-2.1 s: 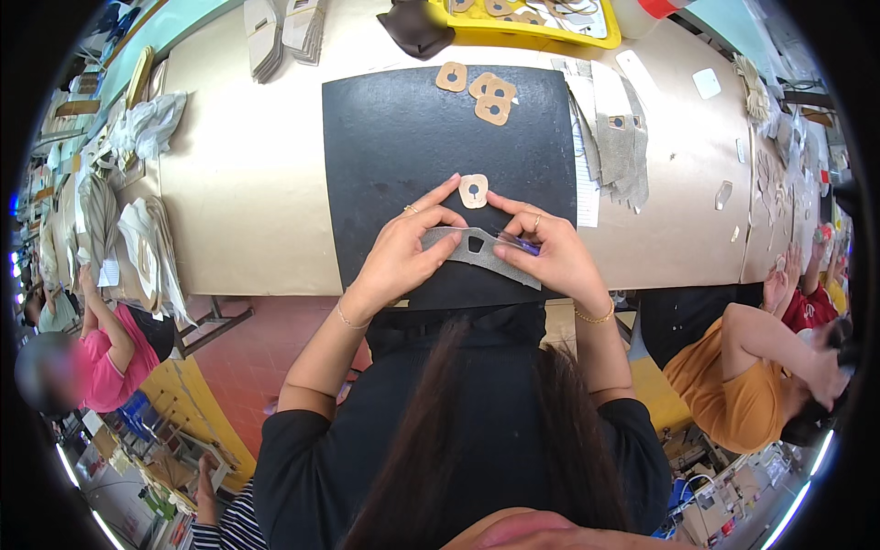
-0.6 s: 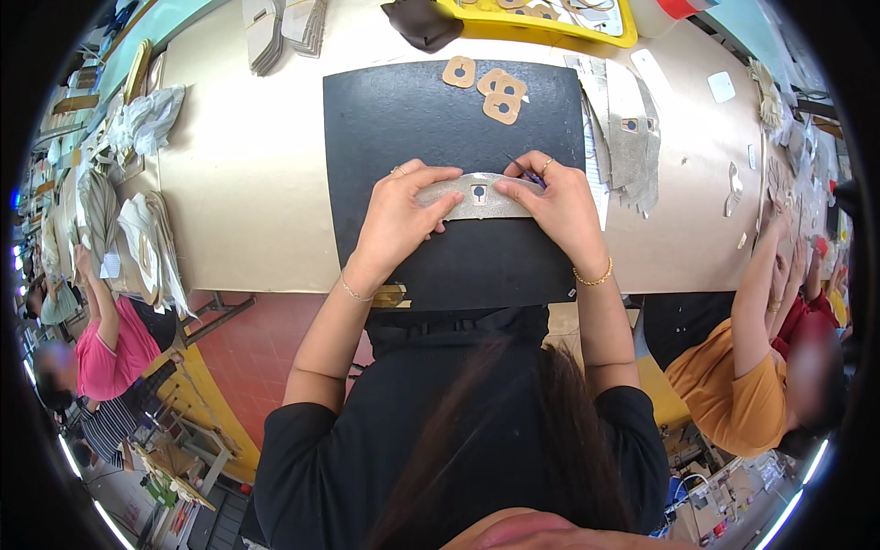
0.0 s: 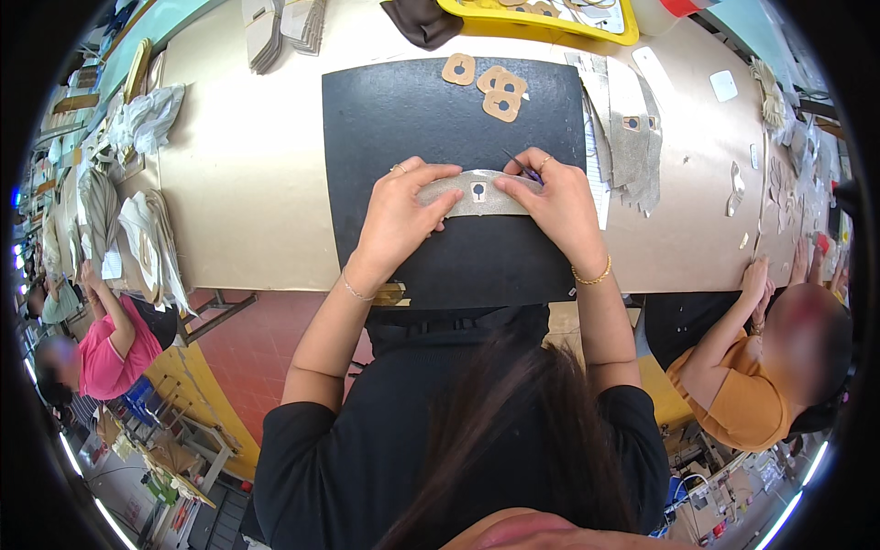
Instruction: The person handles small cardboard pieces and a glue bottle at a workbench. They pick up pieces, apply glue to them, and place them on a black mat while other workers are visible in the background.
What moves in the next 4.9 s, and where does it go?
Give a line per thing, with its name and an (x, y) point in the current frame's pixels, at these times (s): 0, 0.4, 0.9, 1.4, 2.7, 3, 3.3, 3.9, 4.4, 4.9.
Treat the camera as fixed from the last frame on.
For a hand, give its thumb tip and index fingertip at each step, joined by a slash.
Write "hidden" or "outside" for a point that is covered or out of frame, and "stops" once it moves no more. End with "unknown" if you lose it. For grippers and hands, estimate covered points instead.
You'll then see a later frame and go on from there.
purple thread snips: (528, 172) (528, 173) (526, 172) (512, 174) (546, 160) stops
curved grey strip with cutout: (478, 194) (479, 194) (480, 193) (482, 191) (623, 115) (621, 113) (619, 113) (683, 118) hidden hidden
stack of curved grey strips: (628, 136) (628, 136) (628, 136) (628, 136) (628, 136) (630, 128) (634, 128) (707, 139) (732, 171) (581, 194)
single rubber band: hidden hidden hidden hidden hidden hidden hidden hidden (613, 166) (639, 143)
left hand: (460, 192)/(459, 171) (457, 193)/(457, 172) (454, 220)/(478, 199) (453, 229)/(482, 203) (447, 208)/(451, 162) (446, 208)/(451, 164) (446, 208)/(450, 164) (473, 196)/(462, 140) (606, 176)/(608, 161) (406, 133)/(361, 55)
right hand: (502, 181)/(516, 173) (501, 181)/(515, 173) (503, 179)/(515, 170) (506, 180)/(516, 172) (614, 135)/(675, 129) (607, 134)/(658, 132) (609, 133)/(650, 131) (671, 145)/(694, 119) (699, 184)/(716, 146) (581, 231)/(624, 180)

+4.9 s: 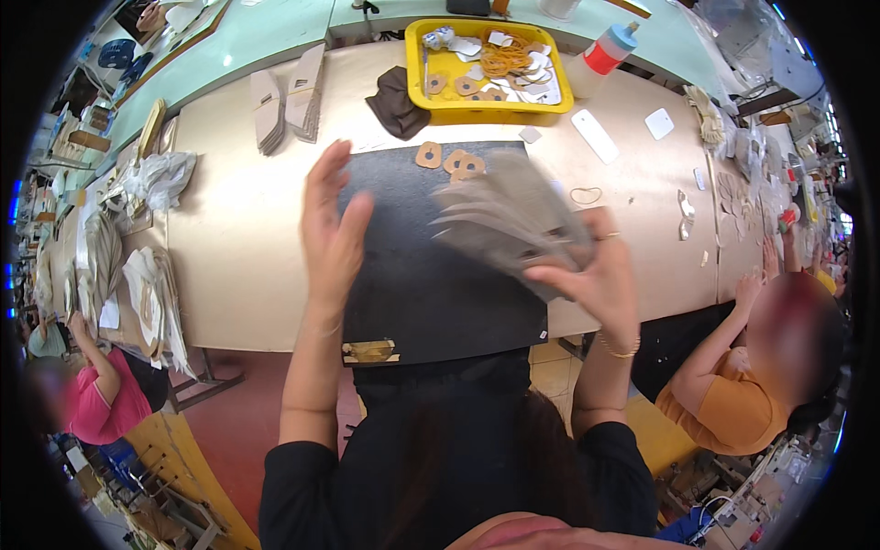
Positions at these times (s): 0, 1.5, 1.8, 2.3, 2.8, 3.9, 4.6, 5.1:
stack of curved grey strips: (512, 227) (398, 292) (394, 283) (397, 289) (389, 282) (346, 260) (397, 271) (398, 254)
small white paper label: hidden hidden hidden hidden hidden (385, 119) (401, 258) hidden
left hand: (390, 204)/(355, 145) (386, 319)/(383, 260) (388, 316)/(375, 254) (391, 317)/(385, 264) (400, 315)/(395, 258) (347, 251)/(373, 244) (397, 257)/(397, 239) (360, 250)/(414, 242)
right hand: (535, 272)/(565, 225) (443, 305)/(424, 257) (433, 303)/(427, 238) (425, 319)/(427, 237) (429, 299)/(417, 231) (380, 120)/(379, 109) (404, 251)/(408, 239) (590, 193)/(600, 192)

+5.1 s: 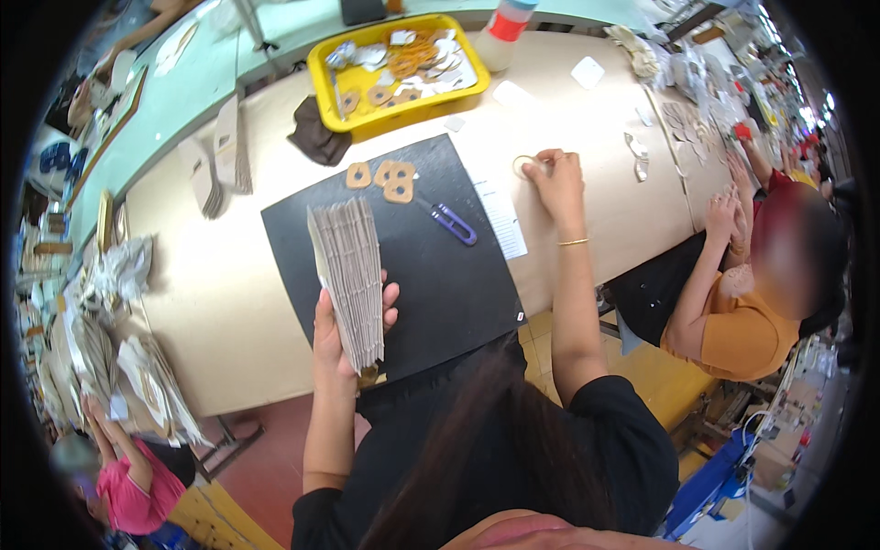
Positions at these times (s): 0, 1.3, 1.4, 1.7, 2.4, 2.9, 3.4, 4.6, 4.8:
stack of curved grey strips: (351, 282) (375, 336) (373, 334) (321, 275) (378, 286) (364, 318) (323, 282) (183, 293) (189, 310)
single rubber band: (525, 166) (379, 328) (363, 346) (383, 307) (364, 305) (365, 294) (330, 295) (205, 308) (188, 310)
small white paper label: hidden (385, 318) (383, 316) (376, 313) (356, 302) (378, 314) (313, 292) (180, 301) (179, 312)
left hand: (317, 287)/(367, 264) (380, 316)/(376, 289) (371, 306)/(369, 285) (289, 288)/(334, 265) (357, 301)/(357, 254) (374, 318)/(349, 290) (311, 292)/(316, 268) (193, 285)/(170, 285) (257, 233)/(233, 217)
right hand: (533, 162)/(543, 159) (418, 369)/(361, 309) (413, 380)/(356, 337) (478, 365)/(429, 320) (403, 312)/(398, 200) (402, 356)/(360, 278) (383, 325)/(390, 305) (403, 303)/(403, 293) (407, 297)/(409, 288)

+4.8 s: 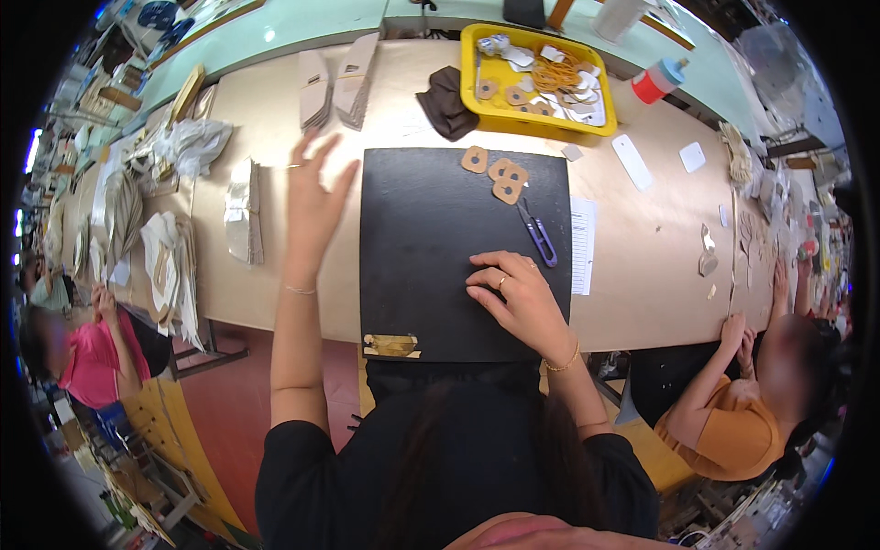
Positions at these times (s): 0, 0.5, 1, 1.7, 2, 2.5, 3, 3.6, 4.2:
bunch of tan keyhole cardboard pieces: (487, 89) (487, 89) (471, 83) (446, 72) (439, 65) (477, 76) (490, 92) (478, 80) (481, 82)
left hand: (357, 168)/(338, 142) (486, 113)/(489, 93) (510, 99)/(506, 81) (450, 56)/(459, 50) (438, 48)/(452, 45) (462, 46)/(495, 57) (477, 50)/(518, 66) (471, 57)/(496, 64) (478, 57)/(498, 67)
right hand: (479, 289)/(482, 281) (564, 234)/(567, 230) (567, 222)/(568, 218) (531, 114)/(532, 107) (534, 116)/(540, 110) (526, 67)/(535, 66) (496, 75)/(494, 72) (528, 70)/(523, 60) (540, 94)/(546, 87)

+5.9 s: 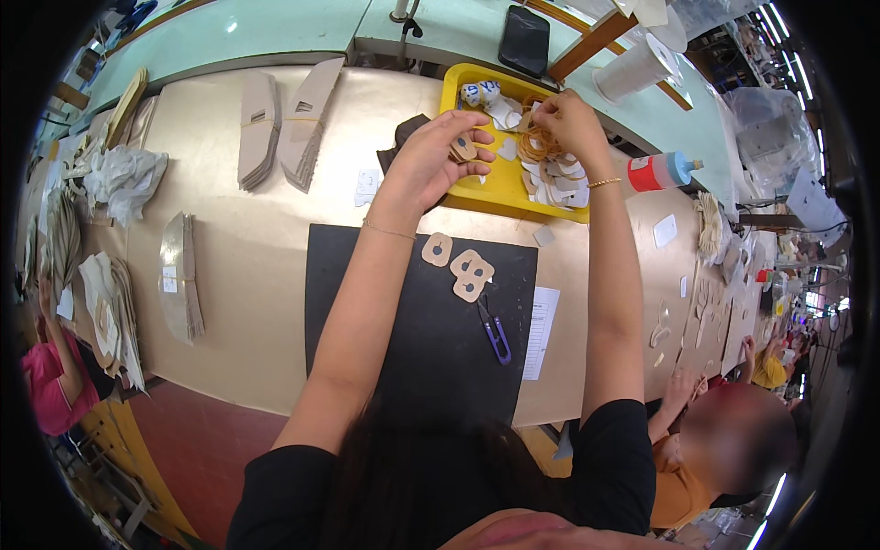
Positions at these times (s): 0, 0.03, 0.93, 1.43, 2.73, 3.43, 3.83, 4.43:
bunch of tan keyhole cardboard pieces: (462, 147) (462, 147) (454, 134) (451, 131) (441, 126) (444, 128) (466, 136) (448, 118)
clump of orange rubber bands: (538, 140) (538, 140) (546, 133) (537, 135) (501, 106) stops
left hand: (469, 113)/(482, 119) (469, 112)/(482, 117) (451, 100)/(477, 103) (446, 96)/(471, 99) (436, 94)/(458, 96) (439, 94)/(465, 97) (460, 100)/(492, 106) (442, 90)/(472, 94)
right hand: (537, 112)/(545, 113) (539, 109)/(547, 110) (544, 147)/(559, 134) (542, 139)/(554, 145) (570, 126)/(576, 123) (553, 139)/(547, 128) (551, 116)/(543, 103) (584, 130)/(583, 117)

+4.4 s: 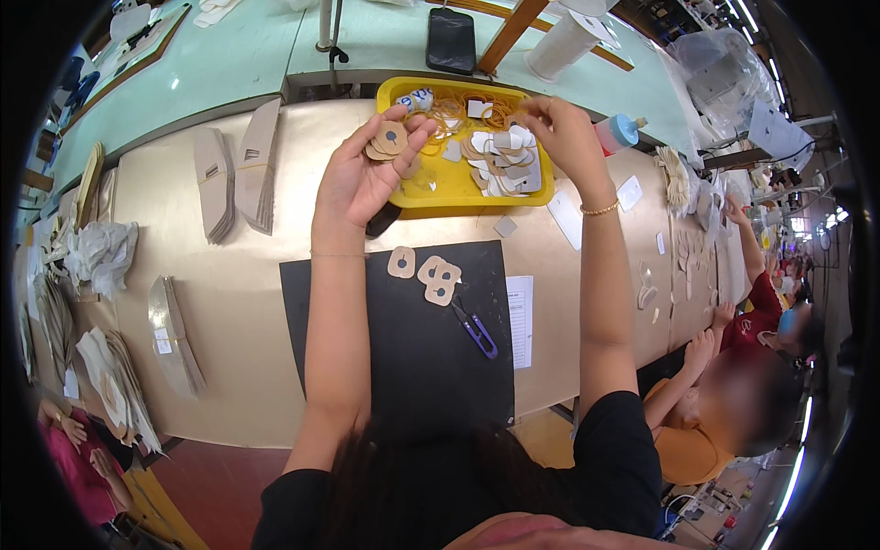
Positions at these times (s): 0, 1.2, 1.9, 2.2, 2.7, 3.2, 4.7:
bunch of tan keyhole cardboard pieces: (386, 140) (366, 146) (372, 147) (373, 147) (375, 149) (371, 150) (367, 147)
left hand: (375, 115)/(405, 111) (349, 108)/(377, 122) (355, 110)/(381, 125) (359, 109)/(384, 124) (359, 109)/(389, 123) (357, 109)/(387, 122) (349, 108)/(381, 119)
right hand: (522, 119)/(520, 107) (491, 124)/(486, 112) (493, 152)/(493, 144) (492, 149)/(493, 142) (480, 135)/(483, 132) (473, 100)/(474, 96) (495, 163)/(498, 153)

